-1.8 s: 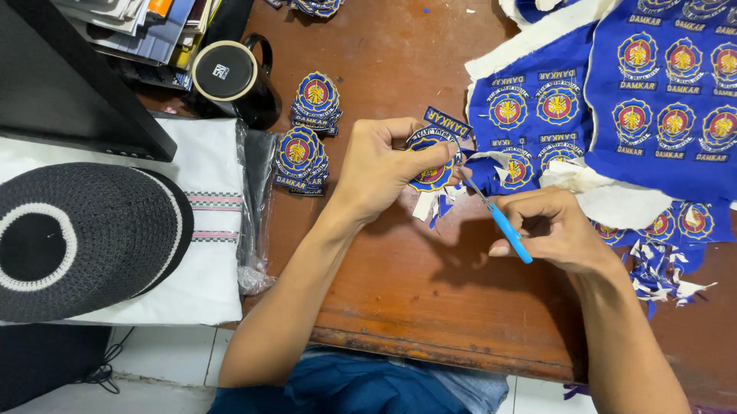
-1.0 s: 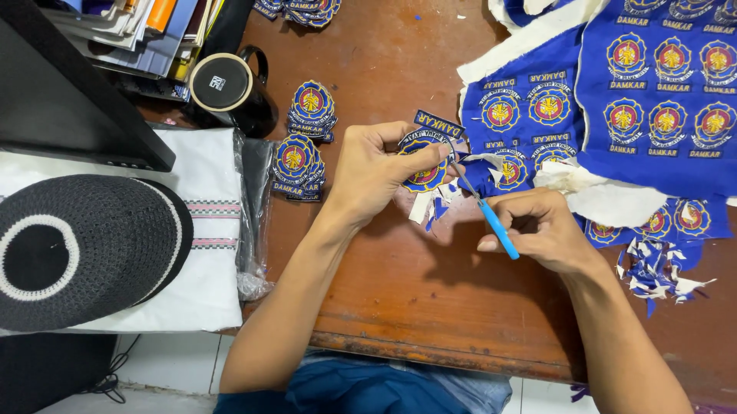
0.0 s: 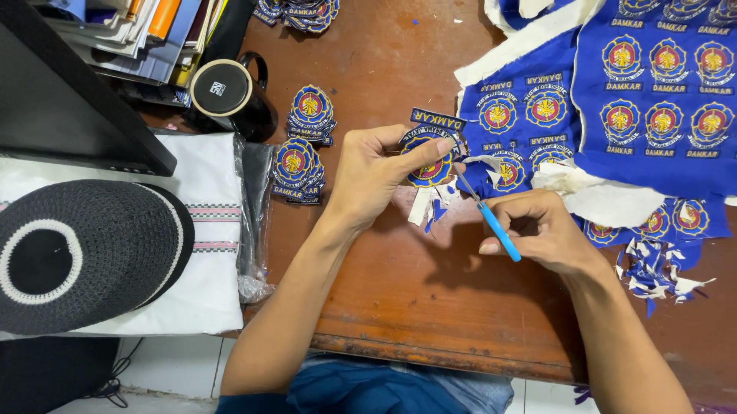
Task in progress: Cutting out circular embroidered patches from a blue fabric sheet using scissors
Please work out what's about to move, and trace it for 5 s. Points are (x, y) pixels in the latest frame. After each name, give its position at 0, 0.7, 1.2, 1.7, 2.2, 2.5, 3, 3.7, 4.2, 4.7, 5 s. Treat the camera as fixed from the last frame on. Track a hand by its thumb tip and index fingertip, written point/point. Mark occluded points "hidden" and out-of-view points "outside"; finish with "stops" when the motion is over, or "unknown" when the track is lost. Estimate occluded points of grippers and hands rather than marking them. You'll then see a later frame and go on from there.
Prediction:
left hand: (462, 142)/(451, 143) (457, 139)/(446, 127) (467, 139)/(454, 128) (462, 140)/(449, 128) (460, 140)/(447, 130) (462, 144)/(449, 132) (459, 147)/(448, 131) (461, 152)/(450, 135) stops
right hand: (479, 248)/(511, 250) (470, 232)/(497, 241) (470, 232)/(492, 240) (471, 231)/(497, 240) (471, 234)/(494, 242) (470, 236)/(494, 243) stops

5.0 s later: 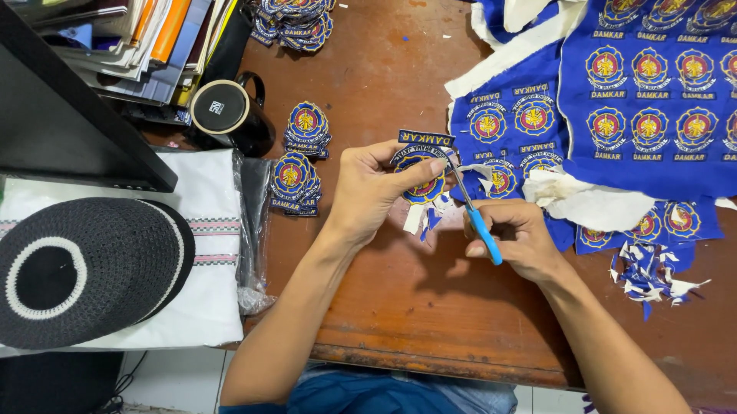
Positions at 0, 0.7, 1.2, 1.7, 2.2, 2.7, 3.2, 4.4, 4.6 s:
left hand: (448, 165)/(438, 149) (451, 164)/(440, 148) (452, 167)/(441, 151) (449, 167)/(439, 151) (451, 167)/(440, 151) (446, 171)/(436, 155) (448, 175)/(437, 159) (449, 183)/(440, 169) (448, 181)/(440, 168)

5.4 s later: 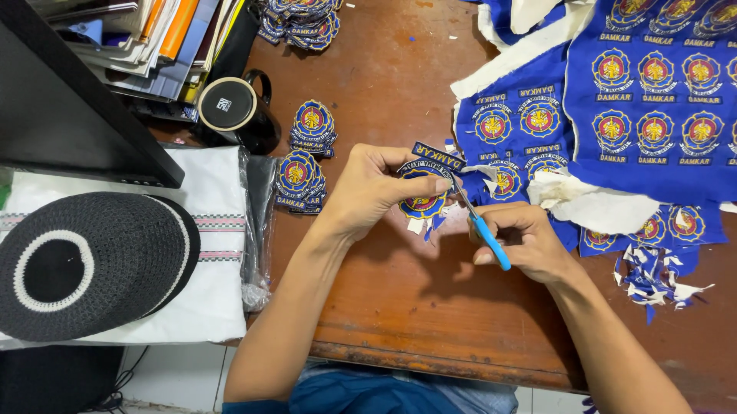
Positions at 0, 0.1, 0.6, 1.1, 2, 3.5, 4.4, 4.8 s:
blue-handled scissors: (478, 220) (479, 220) (477, 220) (521, 185) (530, 166) (468, 242) (467, 245) (466, 248)
embroidered DAMKAR patch: (427, 183) (427, 184) (426, 185) (425, 173) (440, 151) (441, 182) (437, 194) (436, 199)
left hand: (455, 186)/(448, 172) (455, 186)/(448, 171) (454, 195)/(446, 177) (454, 173)/(450, 162) (451, 168)/(436, 143) (433, 187)/(430, 164) (430, 197)/(436, 173) (430, 201)/(437, 178)
right hand: (466, 256)/(495, 256) (465, 258)/(495, 258) (467, 258)/(494, 258) (498, 220)/(512, 228) (498, 190)/(531, 188) (477, 281)/(508, 270) stops

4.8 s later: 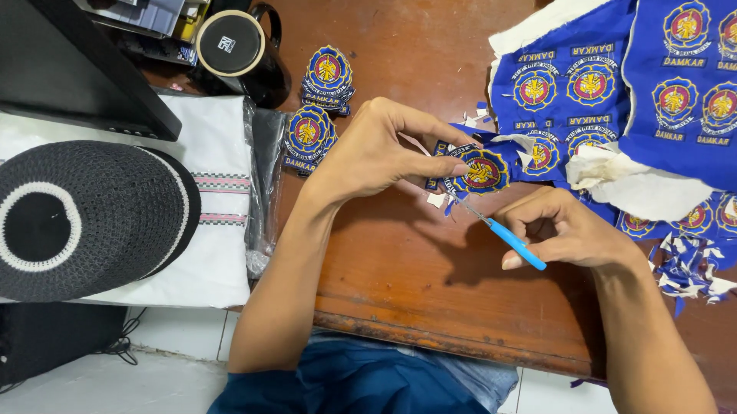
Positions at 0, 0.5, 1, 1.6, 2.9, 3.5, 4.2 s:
embroidered DAMKAR patch: (472, 170) (473, 166) (474, 165) (475, 159) stops

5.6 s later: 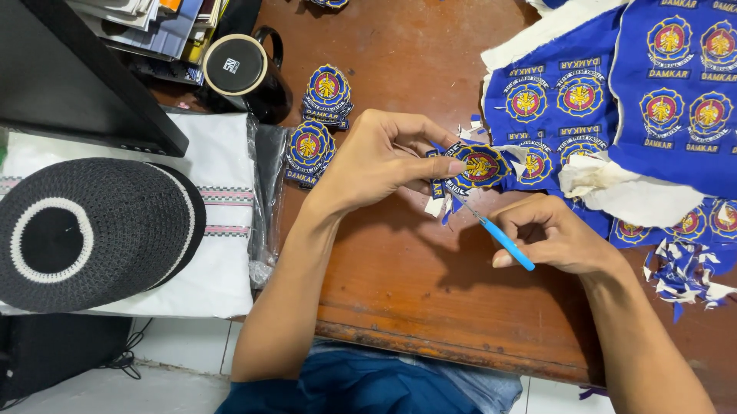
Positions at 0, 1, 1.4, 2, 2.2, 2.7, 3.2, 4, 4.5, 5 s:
embroidered DAMKAR patch: (472, 167) (474, 168) (472, 170) (474, 173) (472, 173) (471, 179) stops
left hand: (460, 169)/(457, 154) (453, 158)/(458, 151) (451, 146)/(457, 153) (459, 166)/(457, 161) (456, 166)/(456, 158) (459, 170)/(461, 164) stops

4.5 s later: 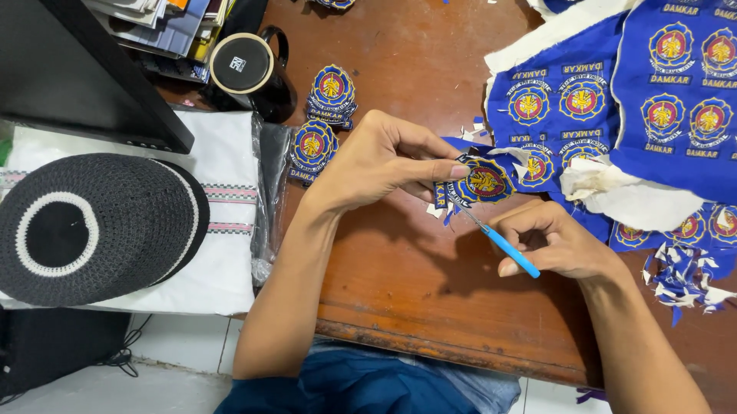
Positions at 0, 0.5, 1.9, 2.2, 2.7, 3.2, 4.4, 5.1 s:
blue-handled scissors: (489, 232) (491, 234) (498, 225) (498, 215) (495, 210) (493, 208) (497, 206) (504, 204)
embroidered DAMKAR patch: (477, 181) (477, 184) (481, 145) (489, 138) (491, 140) (488, 139) (490, 136) (491, 132)
left hand: (463, 171)/(466, 162) (464, 173)/(465, 164) (458, 143)/(462, 131) (466, 135)/(467, 118) (467, 140)/(469, 123) (466, 138)/(468, 120) (469, 133)/(468, 118) (465, 126)/(465, 111)
right hand: (495, 273)/(533, 262) (494, 274)/(536, 258) (503, 266)/(523, 260) (493, 254)/(515, 253) (487, 251)/(513, 251) (486, 246)/(516, 247) (487, 246)/(517, 250) (501, 240)/(531, 248)

